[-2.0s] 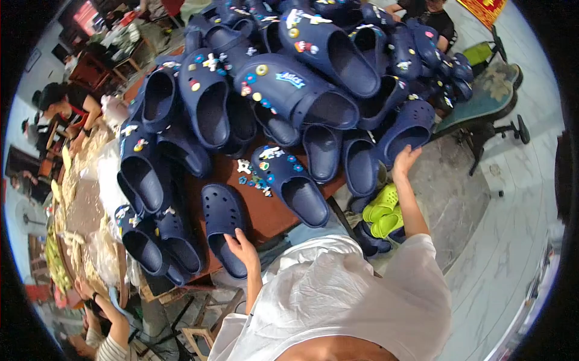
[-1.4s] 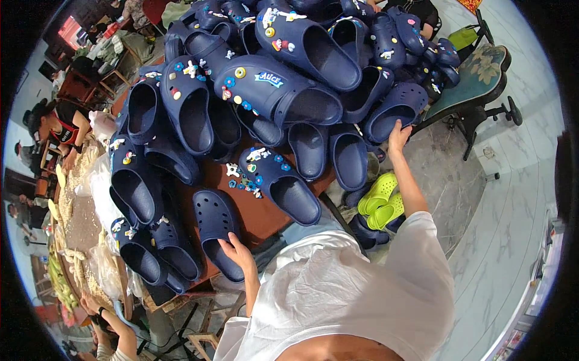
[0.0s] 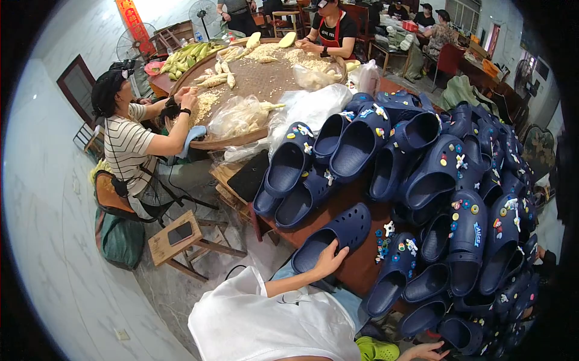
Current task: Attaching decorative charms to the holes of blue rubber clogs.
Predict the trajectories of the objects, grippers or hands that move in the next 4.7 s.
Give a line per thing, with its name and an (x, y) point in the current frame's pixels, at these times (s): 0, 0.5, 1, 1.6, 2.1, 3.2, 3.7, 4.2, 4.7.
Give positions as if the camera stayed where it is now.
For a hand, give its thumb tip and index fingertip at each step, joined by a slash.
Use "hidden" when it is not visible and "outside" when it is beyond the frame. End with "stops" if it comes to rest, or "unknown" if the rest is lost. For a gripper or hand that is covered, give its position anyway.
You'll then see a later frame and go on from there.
left hand: (346, 249)/(343, 236) (344, 239)/(349, 241) (338, 244)/(341, 244) (334, 243)/(339, 243) (333, 237)/(338, 241) (326, 233)/(334, 234) (322, 230)/(332, 229) (330, 240)/(334, 238) (332, 244)/(335, 239)
right hand: (444, 342)/(447, 354) (369, 297)/(369, 292) (359, 276)/(374, 262) (356, 266)/(369, 252) (363, 253)/(375, 239) (368, 244)/(376, 236) (332, 267)/(344, 254) (354, 259)/(368, 245) (362, 267)/(371, 254)

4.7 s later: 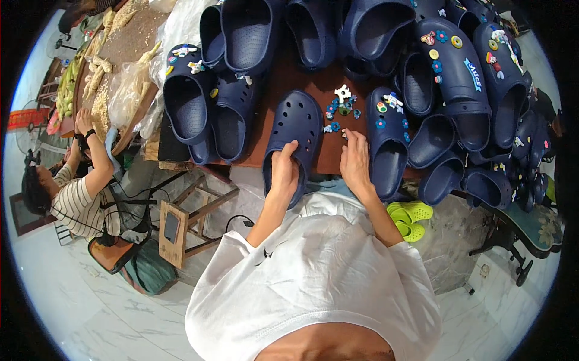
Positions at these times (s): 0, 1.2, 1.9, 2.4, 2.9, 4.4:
small dark and white figure charm: (345, 134) (338, 138) (308, 138) stops
left hand: (296, 143)/(297, 134) (296, 141)/(296, 136) (291, 142)/(300, 145) (304, 144)/(306, 142) (309, 142)/(303, 136) (296, 146)/(293, 156)
right hand: (346, 147)/(348, 129) (331, 139)/(333, 133) (315, 146)/(313, 138) (316, 148)/(311, 137) (317, 145)/(314, 137) (325, 138)/(324, 131)

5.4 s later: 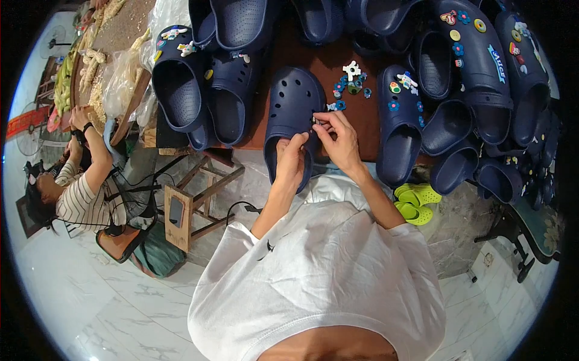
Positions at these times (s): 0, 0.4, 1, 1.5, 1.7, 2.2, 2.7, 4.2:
pale blue character charm: (331, 106) (331, 106) (331, 106) (331, 106) (331, 106) (331, 106) (331, 106) (316, 113)
left hand: (305, 133)/(304, 137) (305, 132)/(304, 137) (307, 132)/(305, 129) (311, 128)/(307, 124) (309, 127)/(307, 126) (306, 132)/(304, 125) (301, 125)/(302, 130) (303, 129)/(306, 117)
right hand: (317, 126)/(316, 116) (323, 123)/(320, 116) (315, 134)/(312, 123) (316, 137)/(313, 124) (316, 136)/(315, 127) (343, 121)/(343, 111) (345, 113)/(346, 104) (324, 114)/(319, 107)

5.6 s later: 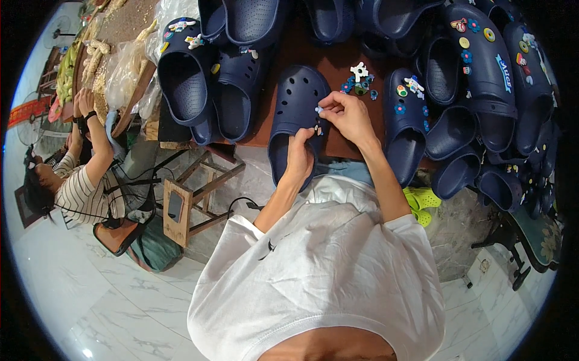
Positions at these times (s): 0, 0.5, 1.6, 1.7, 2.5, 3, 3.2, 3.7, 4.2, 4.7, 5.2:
small dark and white figure charm: (318, 130) (318, 130) (319, 130) (319, 128) (323, 125) (323, 125) (324, 125) (324, 139) (317, 141) stops
pale blue character charm: (319, 109) (320, 110) (320, 110) (320, 109) (324, 109) (324, 108) (324, 109) (327, 123) stops
left hand: (307, 129)/(315, 125) (308, 129)/(314, 121) (308, 125)/(314, 123) (308, 124)/(315, 123) (298, 110)/(306, 104) (295, 109)/(301, 102) (296, 110)/(302, 104) (296, 122)/(302, 116) (291, 124)/(298, 115) stops
right hand: (323, 113)/(322, 106) (326, 118)/(326, 107) (360, 112)/(368, 93) (362, 110)/(369, 90) (360, 117)/(362, 102) (360, 117)/(361, 103) (360, 117)/(362, 103) (362, 117)/(363, 105) (363, 115)/(365, 98) (361, 114)/(362, 93) (360, 93)/(363, 83)

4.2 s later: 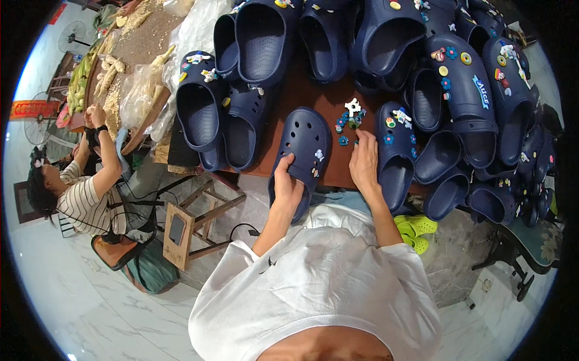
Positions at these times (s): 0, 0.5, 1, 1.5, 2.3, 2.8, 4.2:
small red and blue charm: hidden hidden hidden (344, 124) (318, 137) stops
left hand: (291, 155)/(298, 147) (290, 153)/(297, 146) (290, 153)/(296, 146) (293, 158)/(301, 147) (297, 166)/(303, 147) (296, 164)/(303, 146) (284, 154)/(295, 143)
right hand: (357, 147)/(358, 130) (354, 145)/(355, 126) (353, 126)/(356, 117) (344, 125)/(347, 121) (319, 138)/(323, 131) (319, 136)/(322, 133) (348, 139)/(352, 128)

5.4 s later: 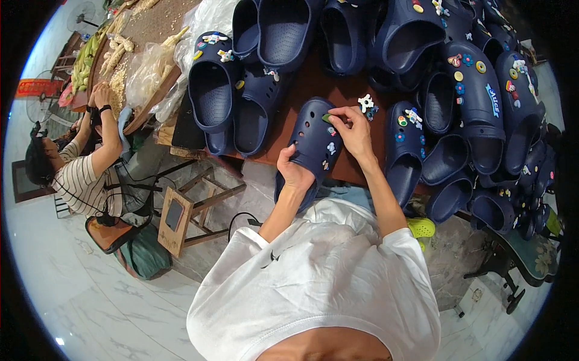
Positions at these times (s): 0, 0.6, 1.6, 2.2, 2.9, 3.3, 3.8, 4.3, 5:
navy blue rubber clog: (310, 149) (307, 153) (313, 159) (317, 161) (318, 160) (312, 157) stops
small dark and white figure charm: (326, 165) (329, 170) (329, 180) (330, 177) (329, 177) (323, 174) (326, 171) stops
pale blue character charm: (331, 148) (335, 154) (337, 165) (338, 162) (338, 161) (330, 157) (332, 154) stops
small red and blue charm: (332, 131) (338, 137) (344, 149) (343, 145) (341, 145) (331, 140) (332, 136) stops
green half-round charm: (326, 117) (334, 122) (339, 134) (337, 132) (335, 131) (324, 126) stops
left hand: (289, 145)/(308, 129) (309, 158)/(317, 138) (310, 163)/(320, 145) (304, 150)/(319, 142) (318, 158)/(320, 154) (308, 155)/(311, 151) (319, 168)/(317, 156) (321, 171)/(322, 160) (314, 157)/(318, 150)
right hand: (331, 119)/(333, 113) (337, 123)/(340, 118) (338, 135)/(344, 115) (348, 131)/(352, 119) (359, 149)/(361, 138) (361, 159)/(371, 142) (363, 150)/(370, 133) (366, 133)/(369, 115) (366, 113)/(368, 101)

